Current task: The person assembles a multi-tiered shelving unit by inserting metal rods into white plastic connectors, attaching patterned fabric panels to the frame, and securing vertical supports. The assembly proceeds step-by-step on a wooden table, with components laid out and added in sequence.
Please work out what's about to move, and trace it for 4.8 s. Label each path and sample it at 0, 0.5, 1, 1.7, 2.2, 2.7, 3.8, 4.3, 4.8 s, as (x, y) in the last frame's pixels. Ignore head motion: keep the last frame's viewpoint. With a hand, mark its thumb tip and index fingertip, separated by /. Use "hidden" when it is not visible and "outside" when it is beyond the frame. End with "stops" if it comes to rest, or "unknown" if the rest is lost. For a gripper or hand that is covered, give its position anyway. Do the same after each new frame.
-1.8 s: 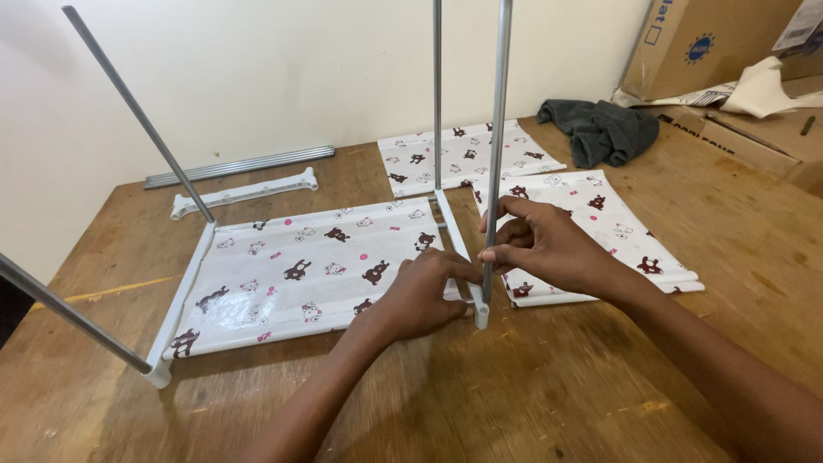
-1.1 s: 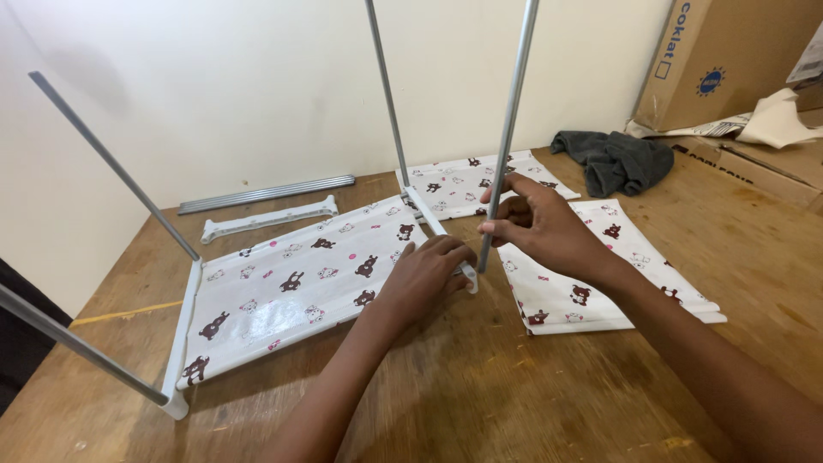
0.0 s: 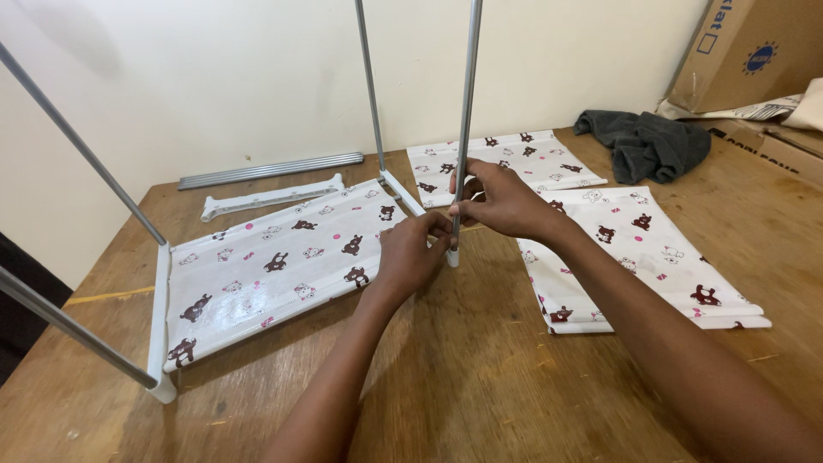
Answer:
shelf frame with bear-print fabric base: (280, 268) (290, 282) stops
gray metal rod: (465, 116) (452, 115) (460, 97) hidden hidden hidden hidden hidden hidden
bear-print fabric panel: (637, 257) (637, 257) (637, 257) (637, 257) (627, 254) (627, 207) (543, 26) outside outside
left hand: (449, 239)/(448, 235) (455, 163)/(453, 154) (465, 170)/(459, 162) (555, 214)/(554, 205) (525, 217)/(522, 199) (570, 148)/(547, 103) (449, 132)/(435, 48) (52, 44)/outside outside
right hand: (451, 211)/(454, 193) (453, 214)/(449, 196) (456, 224)/(453, 202) (588, 220)/(577, 204) (608, 207)/(598, 193) (631, 156)/(637, 145) (565, 103)/(580, 107) (343, 146)/(341, 159) (131, 83)/(135, 53)

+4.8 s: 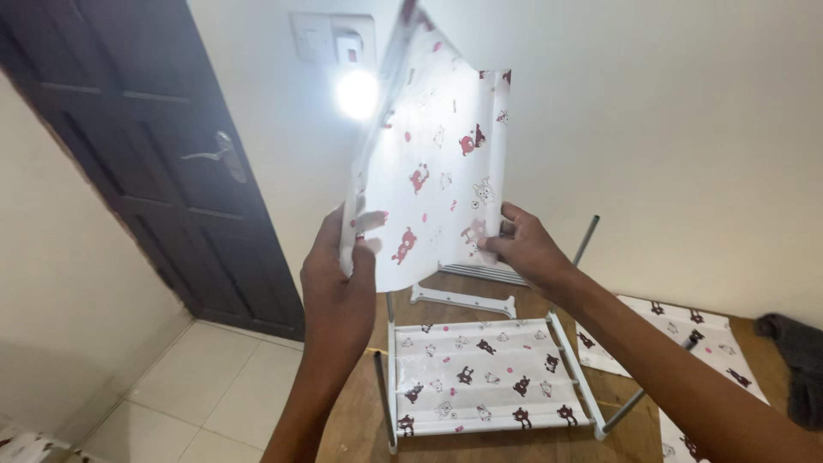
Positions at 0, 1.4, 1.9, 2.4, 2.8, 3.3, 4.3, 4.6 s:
bear-print fabric panel: (431, 167) (328, 201) (330, 194) (340, 193) (351, 188) (369, 206) (373, 244) (361, 233)
left hand: (364, 241)/(363, 207) (329, 320)/(325, 305) (324, 307)/(320, 292) (342, 313)/(336, 295) (376, 318)/(372, 308) (391, 324)/(387, 306) (394, 348)/(380, 340) (389, 354)/(377, 350)
right hand: (480, 239)/(479, 212) (377, 211)/(373, 208) (381, 211)/(379, 209) (384, 223)/(385, 215) (388, 323)/(386, 308) (392, 333)/(388, 325) (398, 220)/(402, 208) (390, 233)/(378, 228)

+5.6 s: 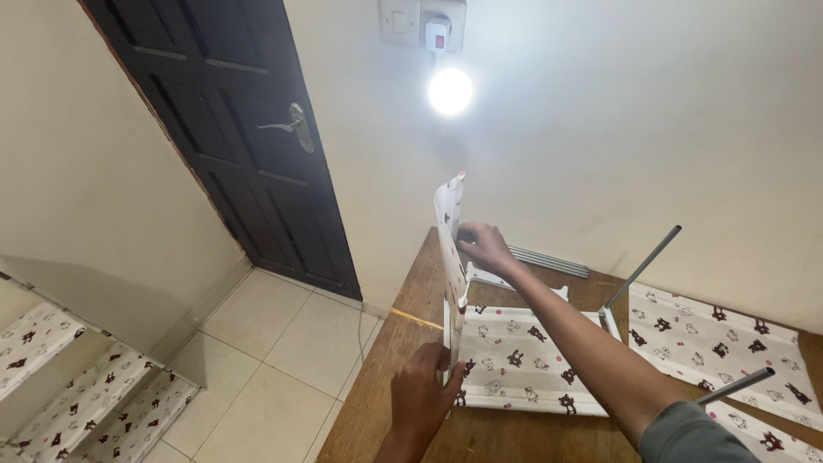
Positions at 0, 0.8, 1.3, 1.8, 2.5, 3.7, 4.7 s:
bear-print fabric panel: (451, 264) (447, 281) (440, 299) (442, 301) (465, 328) stops
bear-print fabric panel: (769, 437) (769, 437) (769, 437) (769, 437) (769, 437) outside outside
left hand: (462, 365)/(445, 365) (464, 351)/(446, 340) (456, 370)/(446, 365) (458, 372)/(447, 367) (595, 303)/(590, 294) (744, 452)/(749, 427) (822, 347)/(804, 304)
right hand: (459, 244)/(453, 234) (452, 232)/(451, 222) (451, 245)/(448, 235) (450, 243)/(447, 239) (593, 262)/(593, 243) outside outside

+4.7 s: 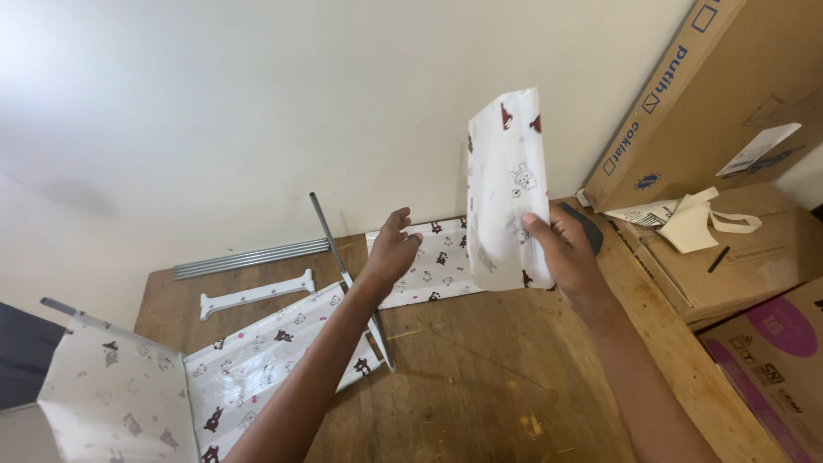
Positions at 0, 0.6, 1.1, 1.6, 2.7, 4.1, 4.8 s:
bear-print fabric panel: (507, 190) (426, 153) (379, 137) (376, 137) (362, 164) (324, 163) (332, 163)
left hand: (421, 235)/(408, 205) (371, 203)/(366, 192) (321, 172)/(313, 164) (321, 168)/(318, 162) (323, 200)/(320, 189) (394, 293)/(376, 251) (387, 290)/(386, 267)
right hand: (527, 217)/(511, 208) (495, 182)/(488, 169) (445, 206)/(449, 179) (438, 205)/(437, 176) (415, 229)/(415, 200) (375, 258)/(385, 257) (396, 278)/(394, 278)

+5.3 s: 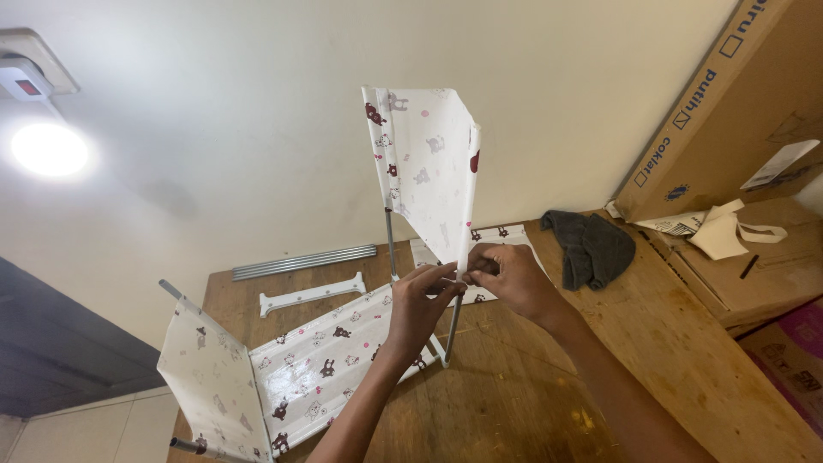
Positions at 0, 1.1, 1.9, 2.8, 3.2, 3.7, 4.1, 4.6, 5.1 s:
shelf frame with bear-print fabric base: (332, 365) (332, 365) (332, 365) (332, 365) (320, 336) (327, 361) (340, 360) (497, 298) (675, 339)
gray metal rod: (454, 322) (454, 322) (454, 322) (454, 322) (454, 322) (454, 309) (474, 300) (736, 312) outside
bear-print fabric panel: (212, 382) (212, 382) (212, 382) (212, 382) (212, 382) (202, 383) (213, 373) (400, 245) (616, 235)
bear-print fabric panel: (424, 167) (422, 204) (419, 241) (419, 271) (424, 274) (415, 285) (426, 280) (643, 265) outside
left hand: (460, 287)/(459, 263) (384, 215)/(383, 210) (388, 216)/(387, 206) (389, 244)/(389, 237) (393, 265)/(381, 249) (325, 397)/(320, 387) (268, 434)/(258, 434) (419, 334)/(424, 334) (577, 313)/(574, 321)
right hand: (470, 274)/(465, 269) (455, 304)/(459, 299) (440, 326)/(445, 318) (446, 344)/(454, 341) (449, 346)/(457, 344) (439, 351)/(447, 347) (451, 342)/(457, 348) (626, 339)/(626, 344) (811, 455)/outside

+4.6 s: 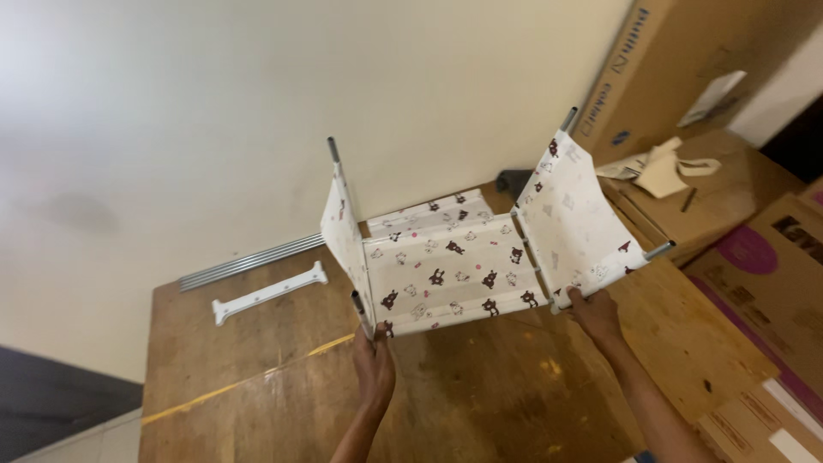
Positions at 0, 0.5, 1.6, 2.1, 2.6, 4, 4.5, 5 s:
shelf frame with bear-print fabric base: (450, 274) (613, 282) (596, 306) (596, 306) (596, 306) (596, 306) hidden hidden
gray metal rod: (657, 251) outside (526, 250) (526, 250) (526, 250) (526, 250) hidden hidden
bear-print fabric panel: (345, 238) (553, 195) (520, 242) stops
bear-print fabric panel: (576, 221) (782, 295) (752, 290) hidden hidden hidden hidden hidden
white plastic connector bar: (270, 295) (270, 295) (270, 295) (270, 295) (270, 295) (301, 363) (310, 368) (314, 370)
left hand: (379, 324)/(384, 322) (526, 275)/(525, 283) (434, 293)/(421, 272) (305, 340)/(271, 324) (280, 377)/(246, 360) (262, 386)/(266, 366) (282, 394)/(278, 370) (286, 398)/(281, 373)
right hand: (571, 290)/(572, 295) (727, 360)/(720, 368) (542, 323)/(534, 325) (388, 293)/(392, 269) (351, 307)/(353, 287) (353, 338)/(346, 333) (314, 263)/(310, 253) (323, 263)/(324, 258)

